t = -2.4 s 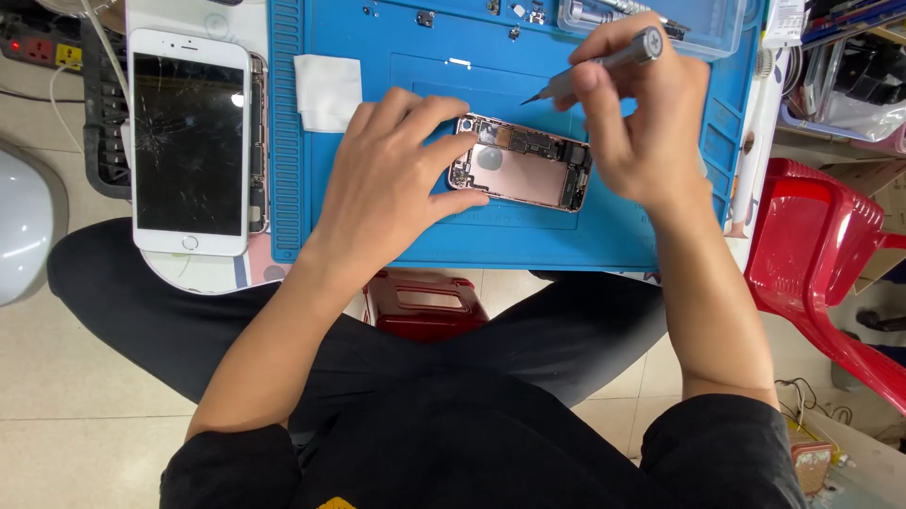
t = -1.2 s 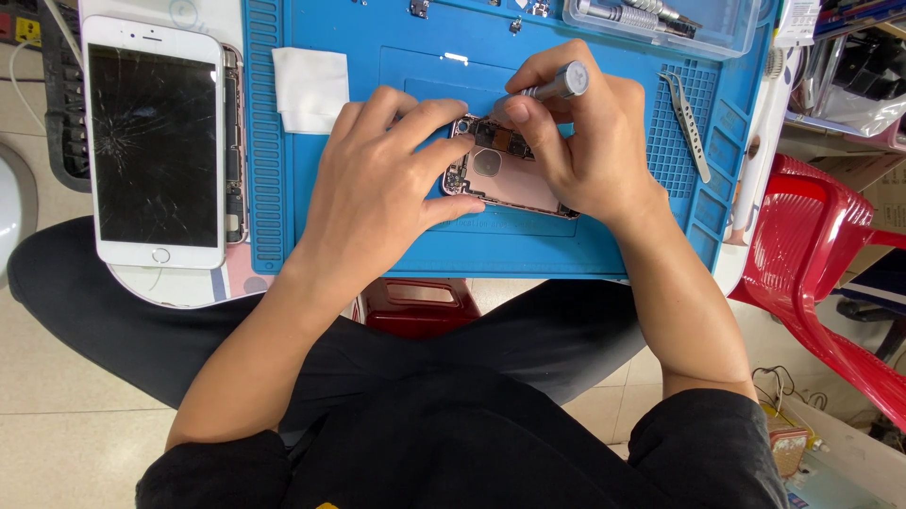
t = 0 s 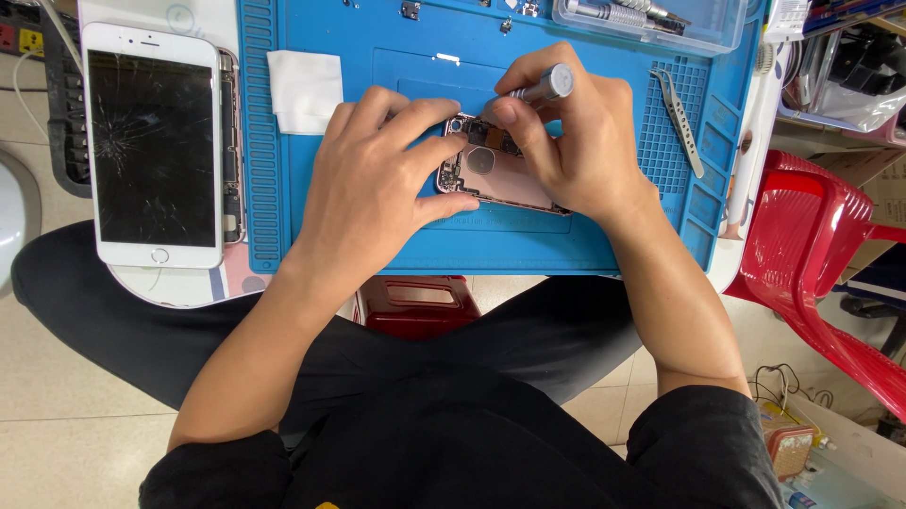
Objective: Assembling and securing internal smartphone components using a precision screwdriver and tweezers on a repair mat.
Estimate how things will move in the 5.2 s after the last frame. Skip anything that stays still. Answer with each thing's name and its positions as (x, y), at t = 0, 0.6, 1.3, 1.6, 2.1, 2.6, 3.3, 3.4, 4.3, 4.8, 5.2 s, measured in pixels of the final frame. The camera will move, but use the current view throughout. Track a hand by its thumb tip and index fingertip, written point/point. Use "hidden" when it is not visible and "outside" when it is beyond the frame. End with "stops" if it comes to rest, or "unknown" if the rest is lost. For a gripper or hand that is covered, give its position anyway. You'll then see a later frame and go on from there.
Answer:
gray precision screwdriver: (527, 93) (512, 96) (502, 100) (507, 95) (511, 89) (504, 94) (511, 86) (524, 82) (516, 82) (520, 85) (610, 66)
right hand: (503, 97)/(508, 89) (481, 95)/(503, 81) (515, 80)/(528, 64) (500, 92)/(514, 76) (529, 94)/(519, 46) (539, 80)/(519, 59) (499, 86)/(540, 43) (524, 80)/(576, 36) (509, 87)/(556, 40) (517, 91)/(562, 40) (603, 49)/(674, 16)

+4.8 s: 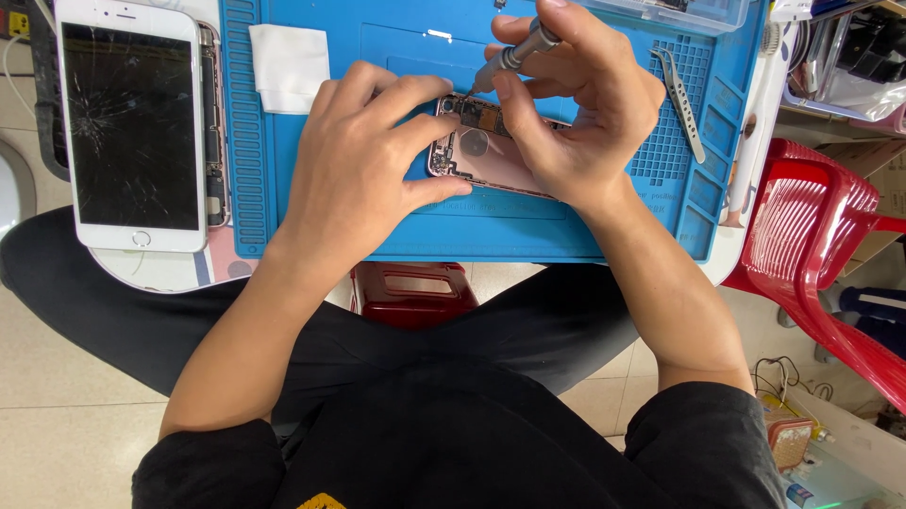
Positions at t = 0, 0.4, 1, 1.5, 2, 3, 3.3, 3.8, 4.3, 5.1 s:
gray precision screwdriver: (510, 58) (604, 38) (663, 135) (668, 137) (668, 137) (668, 137) (668, 137) (599, 153) (589, 177) (572, 310)
curved metal tweezers: (681, 105) (681, 105) (681, 105) (681, 105) (700, 85) (657, 150) (665, 131) (664, 149) (651, 210) (660, 325)
left hand: (468, 192)/(449, 128) (466, 189)/(453, 123) (463, 184)/(455, 114) (466, 183)/(451, 116) (467, 182)/(454, 112) (467, 180)/(454, 110) (468, 182)/(453, 114) (466, 181)/(452, 114) (514, 203)/(500, 139) (553, 300)/(553, 280)
right hand: (507, 66)/(551, 6) (596, 19)/outside (627, 134)/(678, 153) (694, 114)/(715, 113) (705, 101)/(722, 103) (682, 141)/(672, 151) (686, 127)/(639, 113) (610, 135)/(620, 130) (593, 189)/(601, 184) (555, 324)/(573, 287)

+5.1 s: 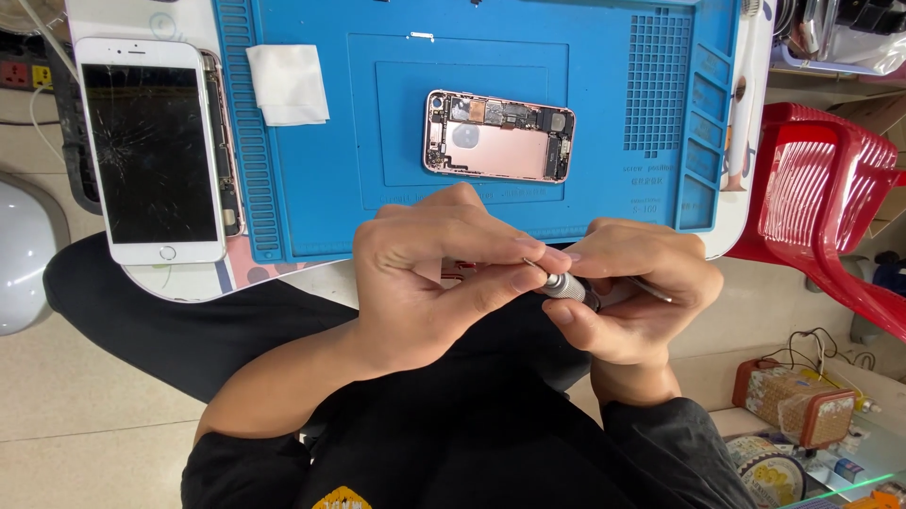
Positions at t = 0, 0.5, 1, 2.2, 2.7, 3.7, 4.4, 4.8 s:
gray precision screwdriver: (569, 287) (589, 276) (695, 109) (522, 193) (502, 192) (539, 188) (538, 179) (539, 194)
curved metal tweezers: (644, 287) (661, 288) (740, 131) (577, 224) (555, 221) (610, 218) (614, 204) (630, 205)
white cleaning cloth: (289, 83) (289, 83) (296, 77) (483, 151) (454, 159) (464, 154) (473, 149) (476, 172)
left hand: (541, 275)/(539, 256) (550, 264)/(548, 248) (311, 93)/(289, 62) (454, 140)/(467, 138) (422, 141)/(434, 138) (446, 156)/(460, 122) (419, 149)/(470, 141) (477, 184)/(428, 70)
right hand: (550, 300)/(566, 264) (565, 279)/(590, 258) (694, 95)/(698, 99) (506, 184)/(530, 173) (477, 190)/(514, 181) (545, 195)/(540, 176) (568, 175)/(540, 174) (568, 184)/(539, 191)

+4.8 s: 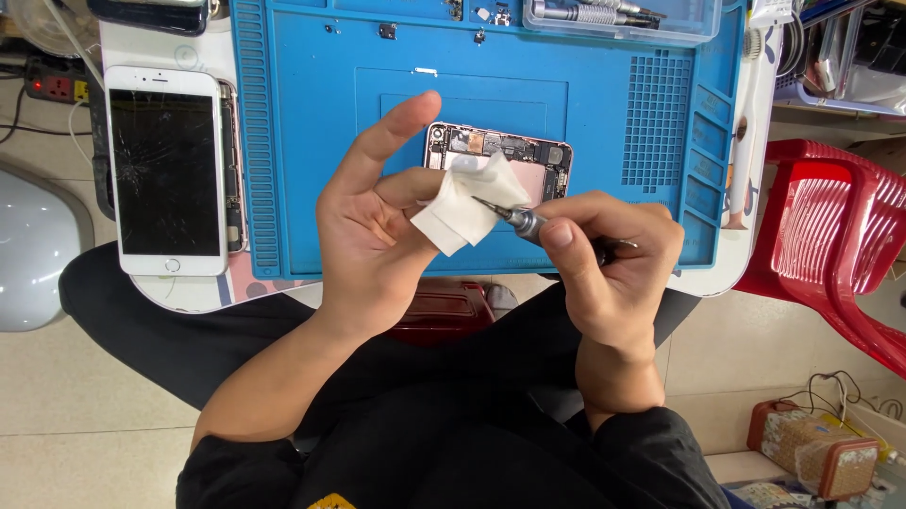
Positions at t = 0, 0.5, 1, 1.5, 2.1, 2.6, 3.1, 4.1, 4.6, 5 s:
gray precision screwdriver: (532, 225) (514, 224) (516, 232) (513, 233) (711, 138) (675, 120) (646, 130) (693, 138) (660, 135) (714, 143)
curved metal tweezers: (616, 242) (565, 249) (572, 258) (573, 256) (741, 138) (729, 139) (694, 146) (759, 155) (728, 148) (753, 166)
white cleaning cloth: (469, 202) (462, 194) (455, 187) (446, 189) (310, 104) (306, 107) (296, 119) stops
left hand: (466, 215)/(424, 107) (452, 196)/(366, 177) (448, 200)/(353, 176) (433, 194)/(354, 177) (291, 103)/(276, 102) (309, 125)/(308, 126) (468, 215)/(468, 141) stops
right hand: (554, 219)/(530, 223) (511, 242)/(506, 194) (492, 241)/(504, 232) (485, 240)/(496, 225) (702, 113)/(708, 132) (665, 108)/(700, 119) (640, 130)/(663, 134) (700, 128)/(720, 132) (665, 122)/(691, 129) (712, 137)/(723, 153)

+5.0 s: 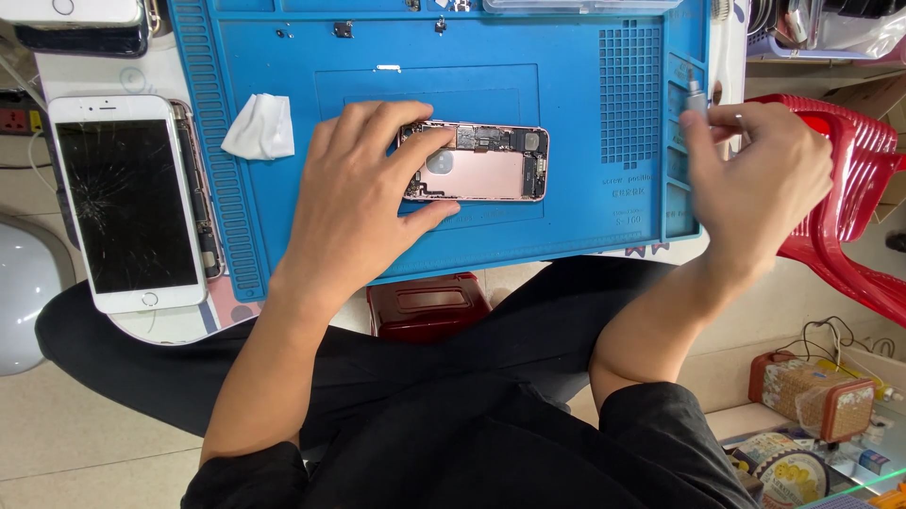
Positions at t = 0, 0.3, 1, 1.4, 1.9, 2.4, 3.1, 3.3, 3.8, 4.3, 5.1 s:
curved metal tweezers: (738, 127) (760, 134) (724, 113) (859, 133) (677, 154) (536, 100) (498, 126) stops
left hand: (457, 207)/(446, 128) (457, 208)/(445, 132) (458, 207)/(447, 131) (457, 207)/(445, 131) (434, 215)/(401, 129) (424, 211)/(408, 139) stops
right hand: (694, 101)/(706, 117) (703, 112)/(714, 122) (685, 97)/(699, 99) (842, 104)/(833, 74) (642, 141)/(628, 148) (475, 112)/(481, 109) (450, 124)/(453, 131) stops

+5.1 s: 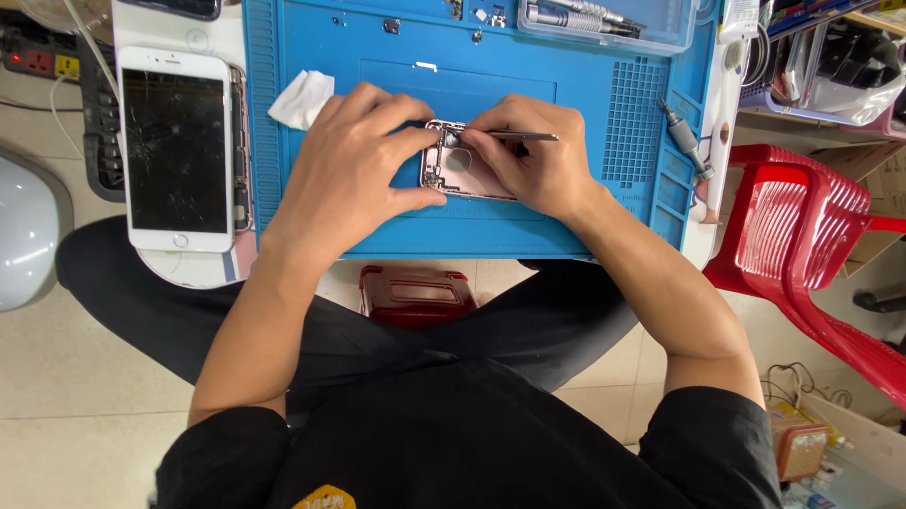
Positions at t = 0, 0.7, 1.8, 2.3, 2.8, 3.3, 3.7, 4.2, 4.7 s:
curved metal tweezers: (507, 136) (509, 131) (623, 103) (617, 102) (623, 103) (616, 104) (619, 99) stops
left hand: (439, 200)/(435, 135) (442, 202)/(436, 136) (440, 199)/(436, 135) (441, 196)/(438, 130) (443, 201)/(436, 136) (446, 201)/(446, 125) stops
right hand: (469, 129)/(472, 133) (469, 128)/(469, 132) (589, 85)/(587, 93) (585, 87)/(587, 91) (591, 85)/(589, 91) (580, 90)/(581, 96) (585, 85)/(583, 93) stops

